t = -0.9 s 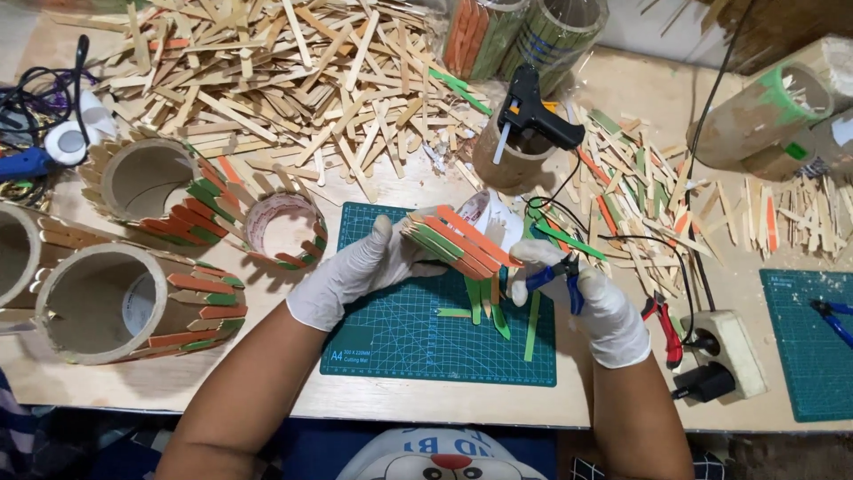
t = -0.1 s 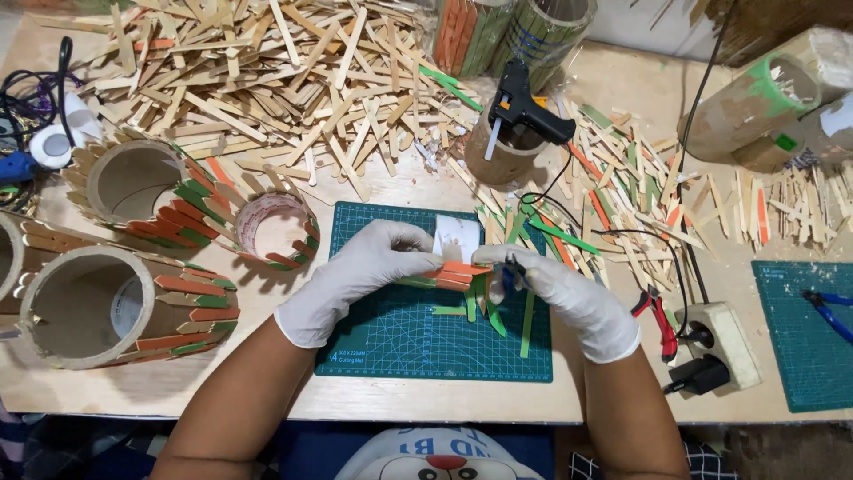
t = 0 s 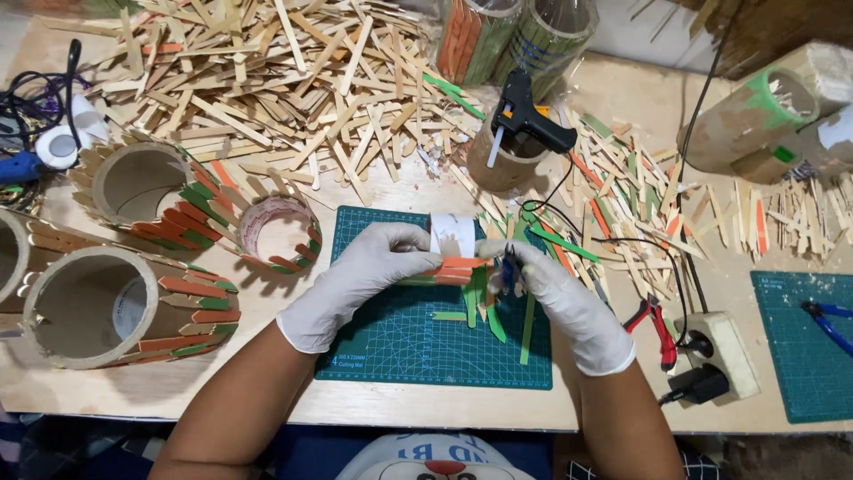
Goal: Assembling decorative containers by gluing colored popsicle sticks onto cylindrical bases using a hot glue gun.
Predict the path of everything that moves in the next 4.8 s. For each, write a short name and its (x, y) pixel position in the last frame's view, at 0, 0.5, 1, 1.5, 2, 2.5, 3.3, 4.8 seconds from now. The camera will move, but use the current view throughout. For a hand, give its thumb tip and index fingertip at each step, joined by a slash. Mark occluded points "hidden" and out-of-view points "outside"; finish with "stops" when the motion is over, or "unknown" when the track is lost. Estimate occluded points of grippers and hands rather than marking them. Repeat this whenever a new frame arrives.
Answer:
short cardboard ring partly covered with orange and green sticks: (444, 255) (438, 225) (443, 226) (439, 218) (435, 223) (433, 219) stops
blue-handled cutting pliers: (509, 268) (488, 252) (489, 250) (486, 240) (483, 241) (482, 237) (482, 240) (475, 233)
left hand: (439, 262)/(437, 255) (443, 249)/(434, 239) (449, 247)/(438, 239) (446, 239)/(435, 238) (447, 242)/(429, 241) (444, 237)/(428, 235) (443, 239)/(429, 237) (437, 236)/(421, 237)
right hand: (528, 274)/(481, 248) (490, 261)/(477, 242) (488, 258)/(481, 244) (488, 252)/(482, 234) (481, 248)/(487, 252) (478, 246)/(478, 241) (484, 246)/(474, 229) (479, 233)/(470, 232)

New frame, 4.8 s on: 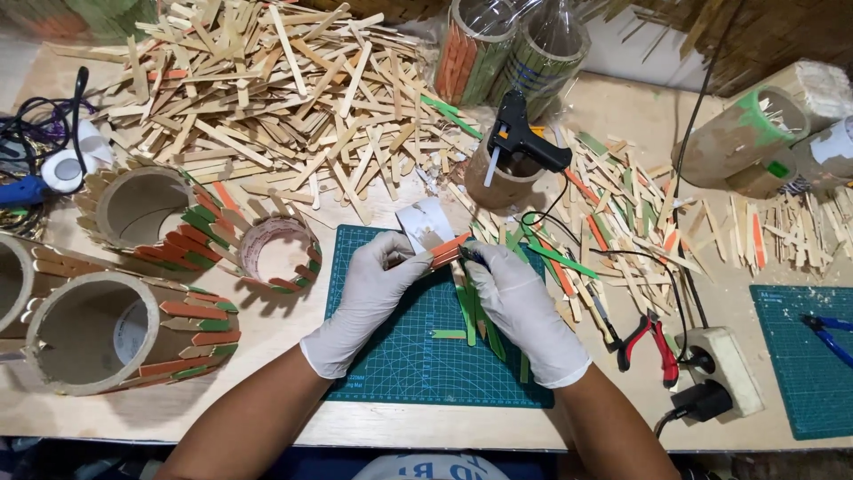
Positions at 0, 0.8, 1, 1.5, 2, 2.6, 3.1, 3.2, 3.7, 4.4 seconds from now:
short cardboard ring partly covered with orange and green sticks: (424, 236) (428, 242) (429, 244) (428, 238) (428, 237) (425, 238) (435, 265) (432, 264) (440, 268) (454, 276)
blue-handled cutting pliers: (469, 253) (471, 259) (472, 260) (468, 257) (469, 262) (473, 261) (485, 279) (486, 277) (493, 291) hidden
left hand: (431, 256)/(416, 257) (436, 260)/(423, 259) (438, 261)/(425, 260) (433, 261)/(423, 258) (436, 263)/(424, 260) (433, 260)/(421, 255) (440, 303)/(435, 292) (437, 300)/(435, 291) (466, 298)/(459, 298) (479, 326)/(414, 210)
right hand: (473, 253)/(464, 253) (477, 264)/(470, 258) (473, 265)/(468, 262) (472, 264)/(468, 273) (475, 263)/(470, 262) (483, 262)/(476, 269) (476, 293)/(479, 261) (473, 288)/(474, 248) (469, 306)/(469, 278) (487, 292)/(488, 267)

